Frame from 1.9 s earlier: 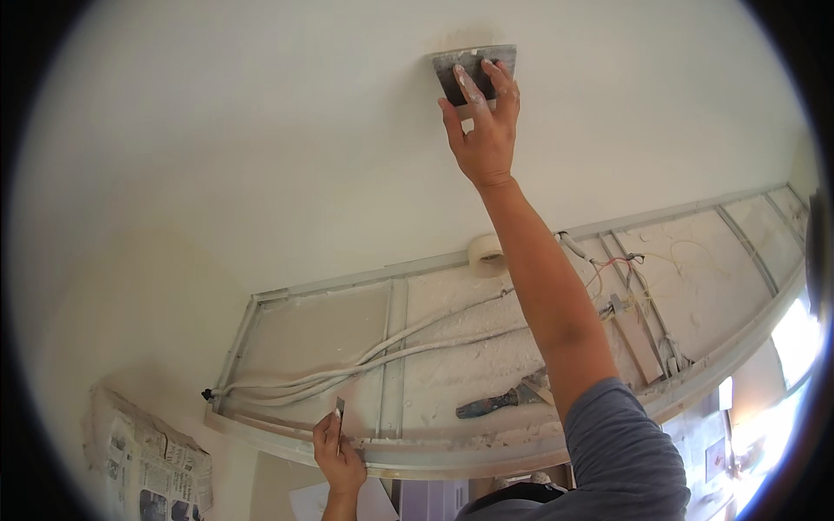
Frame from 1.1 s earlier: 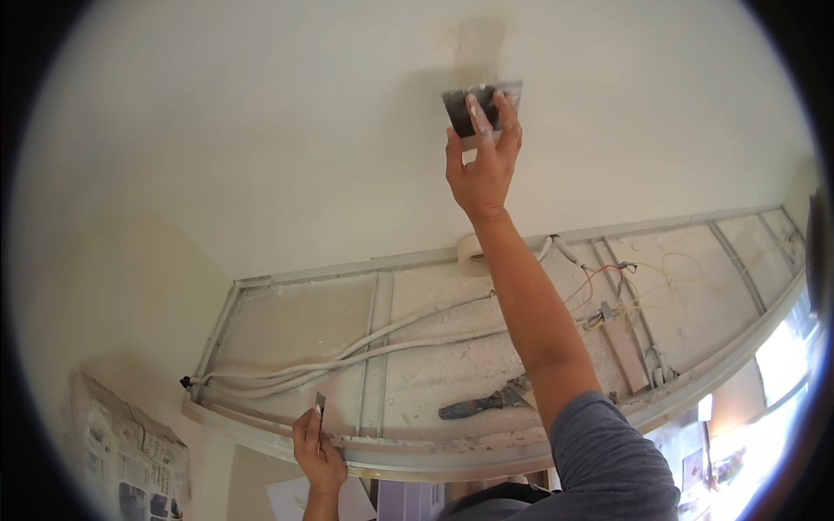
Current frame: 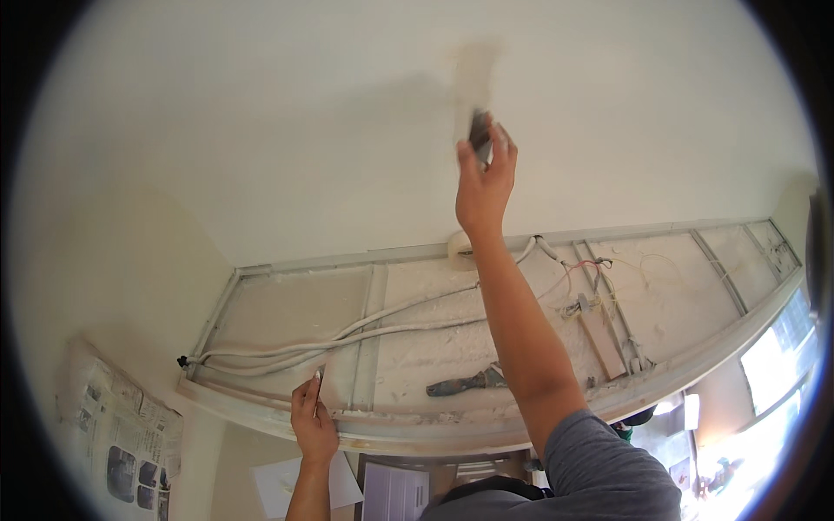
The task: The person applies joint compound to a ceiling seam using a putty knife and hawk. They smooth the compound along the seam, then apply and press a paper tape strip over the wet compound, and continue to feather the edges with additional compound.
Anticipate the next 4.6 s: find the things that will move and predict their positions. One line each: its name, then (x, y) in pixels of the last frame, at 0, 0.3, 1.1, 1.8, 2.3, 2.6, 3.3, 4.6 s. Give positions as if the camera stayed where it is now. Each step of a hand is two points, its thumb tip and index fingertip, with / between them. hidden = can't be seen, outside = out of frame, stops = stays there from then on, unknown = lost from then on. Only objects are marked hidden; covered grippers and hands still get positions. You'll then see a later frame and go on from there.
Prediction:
wide flat steel scraper with cream grip: (481, 134) (476, 66) (438, 333) (475, 400) (507, 236) (484, 197) (484, 194) (445, 318)
narrower flat steel scraper with cream grip: (319, 388) (317, 389) (359, 359) (426, 413) (343, 400) (340, 393) (340, 395) (379, 396)
left hand: (316, 401)/(318, 375) (316, 401)/(318, 373) (331, 365)/(334, 351) (407, 423)/(443, 422) (342, 411)/(342, 380) (338, 412)/(338, 383) (336, 415)/(339, 388) (366, 402)/(363, 381)
right hand: (463, 145)/(487, 122) (482, 55)/(479, 62) (493, 344)/(439, 274) (493, 395)/(462, 394) (524, 229)/(507, 216) (468, 216)/(478, 187) (467, 210)/(470, 186) (486, 321)/(448, 287)

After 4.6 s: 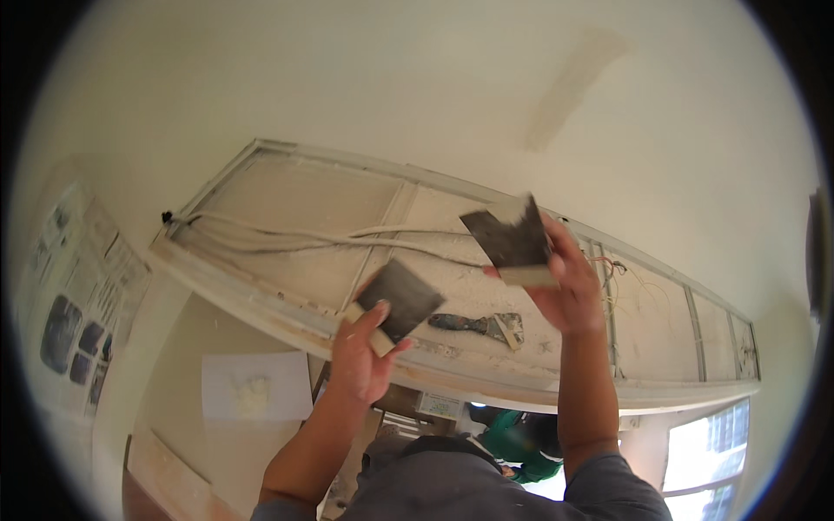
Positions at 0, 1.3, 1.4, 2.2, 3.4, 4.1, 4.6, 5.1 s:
wide flat steel scraper with cream grip: (512, 241) (277, 393) (278, 393) (314, 373) (575, 171) (565, 117) (540, 170) (569, 103)
narrower flat steel scraper with cream grip: (394, 305) (221, 416) (223, 415) (272, 407) (364, 323) (368, 328) (372, 328) (375, 327)
left hand: (380, 306)/(380, 284) (208, 423)/(211, 413) (209, 420)/(212, 411) (254, 415)/(255, 403) (361, 330)/(367, 303) (369, 359)/(363, 324) (366, 359)/(364, 322) (374, 358)/(372, 324)
right hand: (553, 257)/(524, 214) (295, 401)/(275, 401) (293, 401)/(275, 400) (322, 384)/(321, 348) (574, 179)/(579, 160) (542, 127)/(556, 105) (521, 182)/(531, 163) (546, 120)/(565, 97)

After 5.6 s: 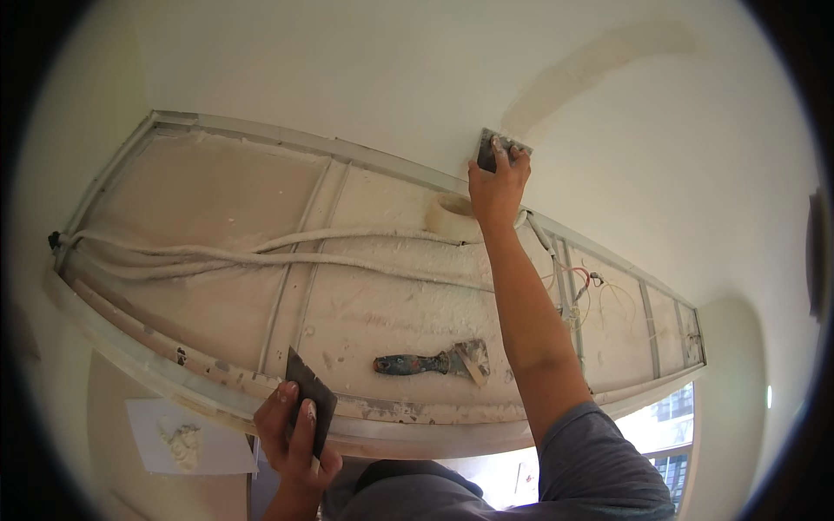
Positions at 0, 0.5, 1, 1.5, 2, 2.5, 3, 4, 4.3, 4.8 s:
wide flat steel scraper with cream grip: (502, 152) (550, 250) (556, 323) (483, 346) (487, 147) (480, 127) (532, 69) (554, 63) (469, 145) (544, 67)
narrower flat steel scraper with cream grip: (311, 399) (383, 370) (459, 378) (342, 337) (235, 338) (229, 332) stops
left hand: (309, 434)/(304, 400) (368, 393)/(365, 356) (445, 396)/(447, 347) (298, 377)/(351, 345) (232, 356)/(244, 316) (225, 350)/(235, 313) stops
right hand: (475, 164)/(495, 140) (596, 267)/(566, 211) (564, 347)/(549, 307) (517, 345)/(485, 328) (474, 136)/(477, 140) (469, 98)/(471, 129) (522, 36)/(523, 75) (539, 56)/(555, 63) (456, 126)/(460, 143) (540, 37)/(531, 63)

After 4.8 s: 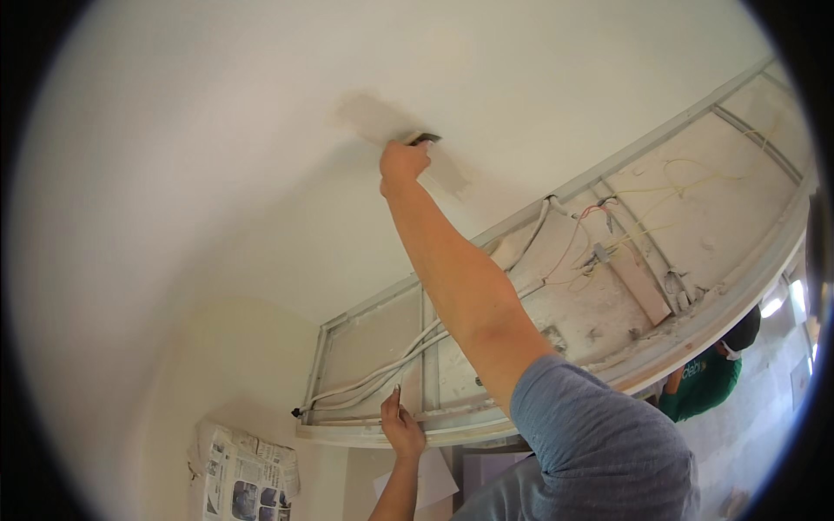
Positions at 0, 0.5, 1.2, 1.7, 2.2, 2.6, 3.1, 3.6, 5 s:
wide flat steel scraper with cream grip: (424, 139) (333, 107) (497, 305) (561, 350) (562, 407) (516, 402) (576, 436) (547, 449) (499, 427)
narrower flat steel scraper with cream grip: (399, 400) (397, 403) (417, 393) (440, 402) (440, 451) (457, 472) (441, 475) (487, 482) (443, 487)
left hand: (401, 409)/(398, 389) (400, 408)/(397, 386) (418, 387)/(417, 369) (449, 423)/(436, 388) (466, 449)/(457, 420) (451, 469)/(461, 436) (446, 469)/(463, 442) (503, 472)/(502, 463) (465, 487)/(456, 474)
right hand: (394, 144)/(422, 143) (299, 133)/(345, 96) (503, 340)/(504, 282) (567, 374)/(544, 335) (578, 434)/(571, 378) (550, 418)/(525, 398) (567, 410)/(557, 391) (555, 441)/(540, 407) (516, 435)/(513, 423)

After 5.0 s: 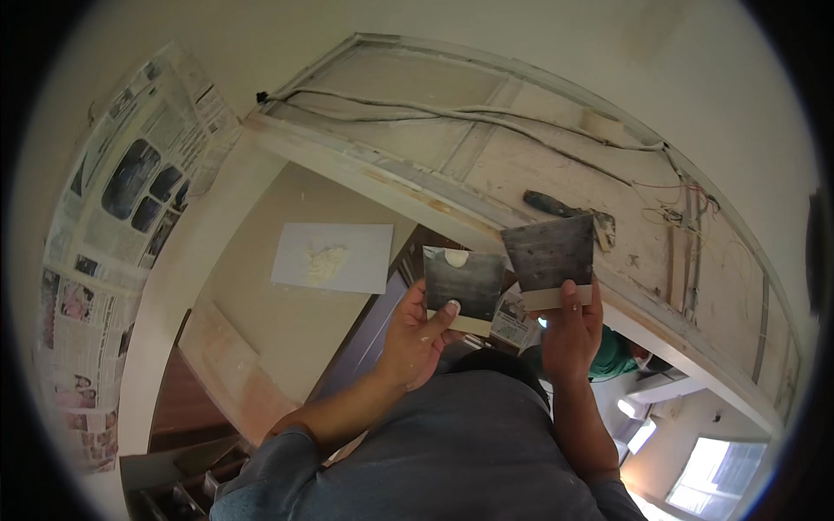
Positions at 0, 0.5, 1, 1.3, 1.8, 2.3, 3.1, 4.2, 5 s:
wide flat steel scraper with cream grip: (551, 260) (380, 270) (390, 262) (390, 262) hidden hidden hidden hidden hidden
narrower flat steel scraper with cream grip: (461, 289) (270, 279) (300, 273) (300, 273) (300, 273) (300, 273) (300, 273) hidden hidden
putty knife with dark blue handle: (573, 214) (573, 214) (573, 214) (573, 214) (573, 214) (573, 214) (573, 214) (581, 145) (797, 215)
left hand: (442, 302)/(437, 278) (272, 280)/(267, 270) (262, 265)/(251, 254) (369, 210)/(363, 182) (532, 184)/(499, 187) (491, 158)/(470, 187) (518, 179)/(517, 167) (559, 179)/(552, 164) (571, 259)/(576, 239)
right hand: (564, 283)/(558, 268) (389, 270)/(393, 253) (559, 418)/(560, 386) (598, 463)/(614, 441) (598, 492)/(620, 486) (655, 383)/(661, 392) (668, 289)/(668, 280) (598, 223)/(602, 220) (803, 203)/(805, 206)

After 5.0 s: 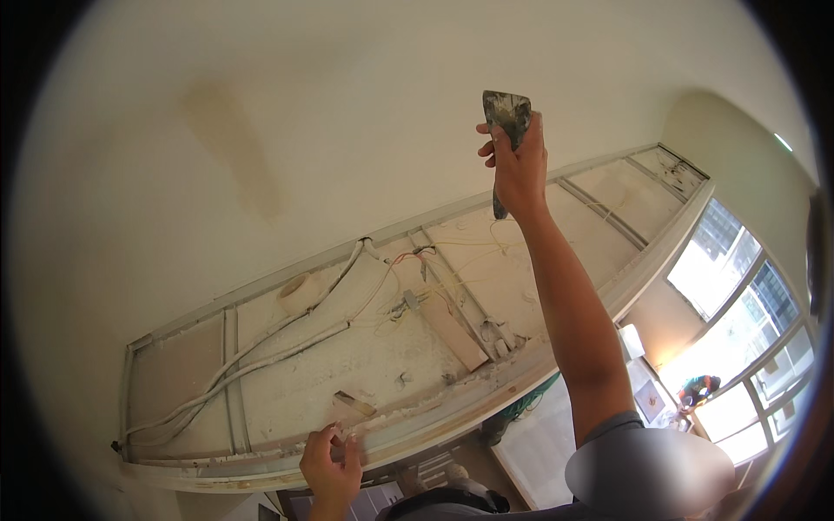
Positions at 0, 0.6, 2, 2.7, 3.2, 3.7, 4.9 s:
putty knife with dark blue handle: (506, 141) (498, 54) (497, 44) (494, 47) (482, 56) (470, 64) (478, 77)
left hand: (350, 439)/(336, 426) (334, 444)/(320, 436) (326, 453)/(313, 444) (312, 446)/(319, 455) (333, 454)/(320, 446) (333, 452)/(323, 447) (340, 445)/(330, 443)
right hand: (497, 125)/(505, 121) (481, 43)/(493, 37) (483, 32)/(499, 26) (479, 37)/(496, 31) (466, 51)/(484, 44) (457, 58)/(472, 54) (466, 75)/(475, 63)

